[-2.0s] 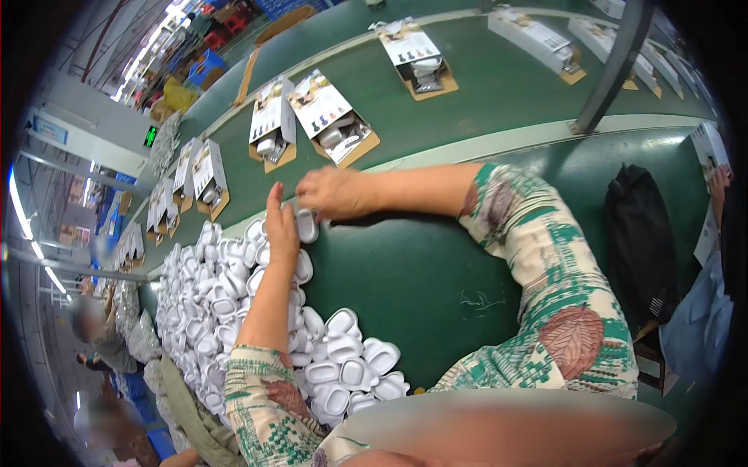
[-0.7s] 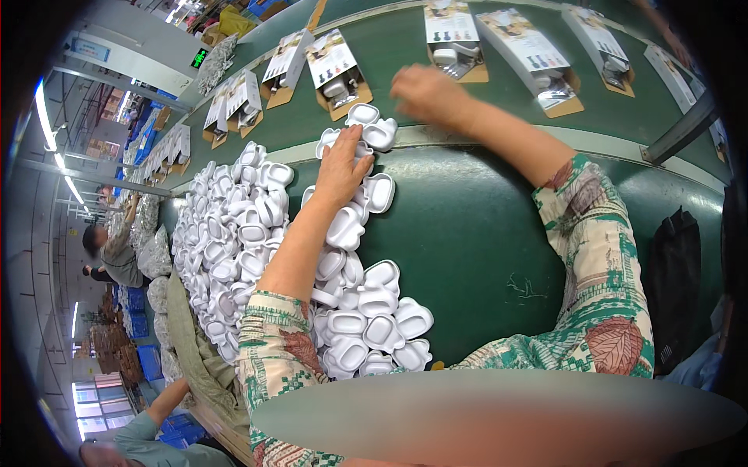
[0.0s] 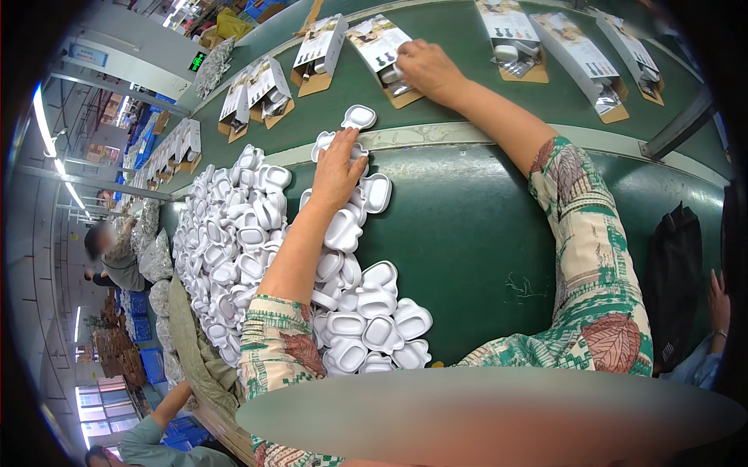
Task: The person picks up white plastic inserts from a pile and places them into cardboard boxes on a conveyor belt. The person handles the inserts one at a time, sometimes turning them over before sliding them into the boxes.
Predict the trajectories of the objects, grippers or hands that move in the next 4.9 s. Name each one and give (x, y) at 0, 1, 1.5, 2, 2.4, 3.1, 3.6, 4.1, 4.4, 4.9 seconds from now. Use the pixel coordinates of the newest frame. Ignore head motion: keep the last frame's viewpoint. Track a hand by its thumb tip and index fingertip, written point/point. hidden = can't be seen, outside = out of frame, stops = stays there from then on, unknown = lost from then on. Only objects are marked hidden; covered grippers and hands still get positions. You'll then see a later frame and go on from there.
white plastic insert: (359, 117) (368, 55) (431, 36) (431, 36) (431, 36) (431, 36) (431, 36) hidden hidden hidden
white plastic insert: (324, 144) (325, 139) (331, 129) (396, 86) (442, 74) (517, 63) (517, 63) hidden hidden hidden
white plastic insert: (375, 193) (375, 193) (375, 193) (375, 193) (375, 193) (371, 181) (460, 51) (527, 50) stops
white plastic insert: hidden (348, 154) (348, 154) (348, 154) (348, 154) (350, 155) (352, 156) (387, 126) (391, 123) (422, 66)
left hand: (365, 161)/(355, 130) (337, 161)/(324, 138) (341, 160)/(330, 138) (344, 160)/(333, 137) (344, 158)/(338, 138) (338, 158)/(344, 143) (341, 155)/(347, 140) (340, 138)/(338, 119) (288, 175)/(272, 167) (365, 154)/(354, 124)
right hand: (404, 76)/(403, 67) (380, 58)/(378, 54) (352, 138)/(347, 133) (415, 92)/(413, 89) (419, 72)/(413, 62) (389, 183)/(387, 177) (475, 58)/(471, 53) (403, 157)/(390, 149) (410, 133)/(404, 126) (435, 66)/(432, 58)

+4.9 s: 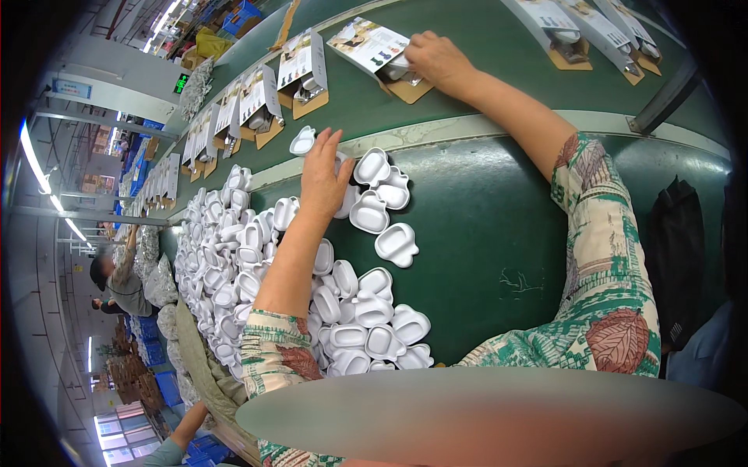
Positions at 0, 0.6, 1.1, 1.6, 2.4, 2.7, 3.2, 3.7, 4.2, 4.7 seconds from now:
white plastic insert: (397, 68) (463, 57) hidden hidden hidden hidden hidden hidden hidden hidden
white plastic insert: (304, 141) (431, 99) (431, 99) (431, 99) (431, 99) (431, 99) (488, 80) (463, 39) (523, 40) (523, 40)
white plastic insert: (372, 167) (358, 155) (386, 76) (426, 53) (431, 51) (461, 40) (514, 47) (514, 47) (514, 47) hidden
white plastic insert: hidden hidden (372, 184) (372, 184) (372, 184) (372, 184) (387, 169) (410, 49) (455, 47) (455, 47)
white plastic insert: hidden (323, 150) (323, 150) (323, 150) (323, 150) (323, 150) (323, 150) (323, 150) (323, 150) (376, 112)
left hand: (351, 164)/(337, 135) (389, 235)/(381, 191) (369, 203)/(357, 171) (366, 204)/(355, 171) unknown
right hand: (411, 66)/(407, 59) (398, 186)/(391, 178) (401, 109)/(401, 104) (428, 66)/(432, 55) (441, 61)/(440, 51) (462, 47)/(463, 34) (501, 91)/(500, 83) (462, 41)/(459, 37) (382, 159)/(364, 147) (395, 127)/(389, 122)

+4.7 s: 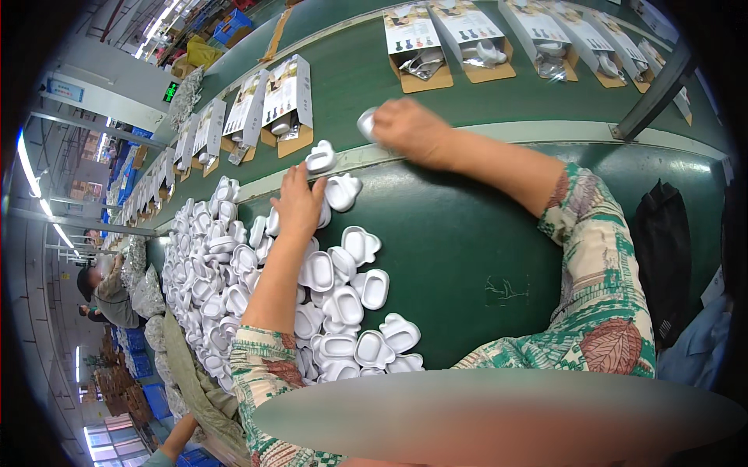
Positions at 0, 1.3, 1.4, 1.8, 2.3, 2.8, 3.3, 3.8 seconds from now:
white plastic insert: (320, 156) (385, 86) (377, 94) (438, 78) (438, 78) hidden hidden hidden
white plastic insert: (341, 191) (341, 191) (341, 191) (343, 158) (380, 84) (448, 75) stops
white plastic insert: hidden hidden hidden (322, 182) (322, 182) (339, 196) (376, 72) (436, 58)
white plastic insert: hidden (307, 189) (307, 189) (307, 189) (307, 189) (307, 189) (336, 173) (341, 152)
left hand: (321, 181)/(301, 165) (364, 217)/(354, 186) (361, 218)/(351, 188) (365, 216)/(350, 188) (360, 213)/(343, 185) (343, 210)/(330, 181) (349, 199)/(337, 169) (314, 200)/(297, 173)
right hand: (388, 138)/(382, 134) (394, 87)/(390, 80) (388, 106)/(381, 95) (365, 156)/(362, 149) (389, 76)/(387, 71) (363, 206)/(353, 197) (391, 78)/(385, 75) (364, 166)/(351, 153)

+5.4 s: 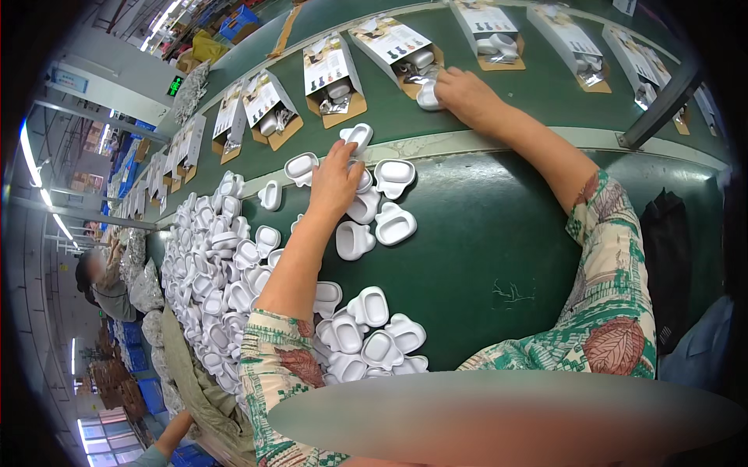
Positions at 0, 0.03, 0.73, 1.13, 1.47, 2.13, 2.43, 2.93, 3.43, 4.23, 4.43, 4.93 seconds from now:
white plastic insert: (429, 96) (428, 92) (483, 53) (483, 53) (483, 53) hidden hidden hidden hidden hidden hidden hidden
white plastic insert: (358, 138) (358, 137) (404, 127) (444, 67) (474, 59) (474, 59) hidden hidden hidden hidden hidden hidden
white plastic insert: (361, 180) (361, 180) (361, 180) (361, 180) (383, 157) (445, 96) (475, 70) (524, 65) hidden hidden hidden hidden
white plastic insert: (394, 176) (394, 176) (394, 176) (394, 176) (394, 176) (394, 176) (394, 176) (428, 146) (481, 70) (561, 58) stops
white plastic insert: (302, 168) (302, 168) (302, 168) (311, 158) (321, 156) (324, 155) (329, 153) (306, 141) (338, 74) (417, 48) stops
white plastic insert: (395, 224) (395, 224) (395, 224) (395, 224) (395, 224) (395, 224) (395, 224) (395, 224) (395, 224) (395, 224) (399, 231) (400, 145)
white plastic insert: hidden hidden (339, 190) (339, 190) (339, 190) (339, 190) (339, 190) (339, 190) (339, 190) (339, 190) (339, 190) (344, 175)
left hand: (356, 165)/(351, 147) (359, 164)/(353, 146) (394, 144)/(394, 135) (319, 168)/(307, 151) (328, 172)/(316, 153) (324, 176)/(320, 171) (327, 173)/(323, 170) (299, 154)/(298, 155) (328, 78)/(324, 81) (370, 101)/(369, 84) (343, 166)/(340, 145) (349, 197)/(345, 178)
right hand: (445, 99)/(442, 97) (444, 94)/(442, 92) (413, 142)/(409, 129) (452, 66)/(451, 57) (410, 186)/(401, 169) (463, 108)/(457, 106) (485, 64)/(481, 58) (445, 165)/(442, 159) (485, 90)/(477, 83) (423, 216)/(409, 207) (418, 237)/(401, 225) (419, 166)/(415, 154)

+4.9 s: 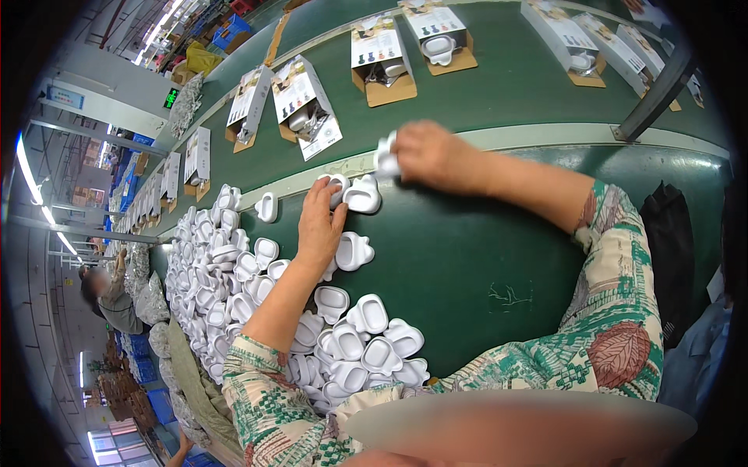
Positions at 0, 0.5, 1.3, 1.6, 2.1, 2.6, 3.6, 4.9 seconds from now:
white plastic insert: (387, 156) (435, 57) hidden hidden hidden hidden hidden hidden
white plastic insert: (362, 195) (362, 195) (366, 195) (362, 197) (357, 114) (417, 54) (417, 54) hidden
white plastic insert: (335, 187) (345, 139) hidden hidden hidden hidden hidden hidden
white plastic insert: hidden hidden hidden hidden (297, 165) (330, 156) (330, 156) (348, 77)
white plastic insert: hidden hidden hidden hidden (315, 200) (349, 209) stops
left hand: (343, 207)/(338, 188) (341, 157)/(337, 150) (287, 153)/(278, 138) (246, 201)/(229, 195) (315, 200)/(295, 178) (340, 197)/(328, 173) stops
right hand: (408, 175)/(404, 163) (395, 136)/(386, 128) (387, 209)/(380, 203) (385, 211)/(380, 204) (372, 121)/(369, 116) (360, 141)/(351, 137) (377, 125)/(376, 114) (345, 91)/(343, 85)

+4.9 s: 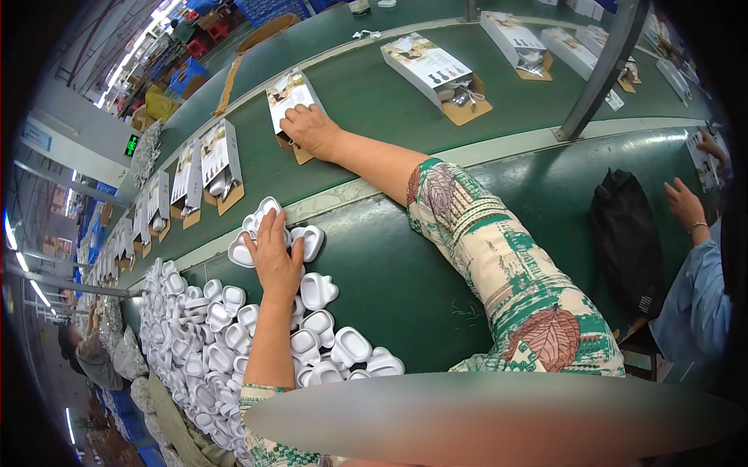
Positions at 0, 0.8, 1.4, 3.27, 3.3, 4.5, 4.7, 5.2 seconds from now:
white plastic insert: (292, 121) (367, 102) hidden hidden hidden hidden hidden hidden
white plastic insert: hidden (273, 228) (291, 152) (394, 92) (394, 92) hidden hidden hidden
white plastic insert: hidden hidden (241, 231) (250, 224) (258, 210) (392, 89) (392, 89) hidden
white plastic insert: hidden hidden (265, 240) (265, 240) (265, 240) (293, 168) (322, 117) (378, 87)
white plastic insert: hidden hidden (245, 238) (258, 222) (259, 221) (267, 223) (263, 204) (267, 146)
left hand: (297, 241)/(281, 214) (262, 238)/(255, 230) (287, 232)/(272, 217) (264, 230)/(263, 223) (263, 229)/(263, 223) (274, 238)/(268, 233) (258, 216)/(254, 214) (253, 154)/(246, 153)
right hand: (291, 135)/(288, 129) (303, 230)/(292, 218) (310, 147)/(308, 142) (305, 209)/(296, 206) (307, 193)/(299, 191) (320, 164)/(316, 160) (338, 122)/(336, 118) (318, 260)/(317, 240)

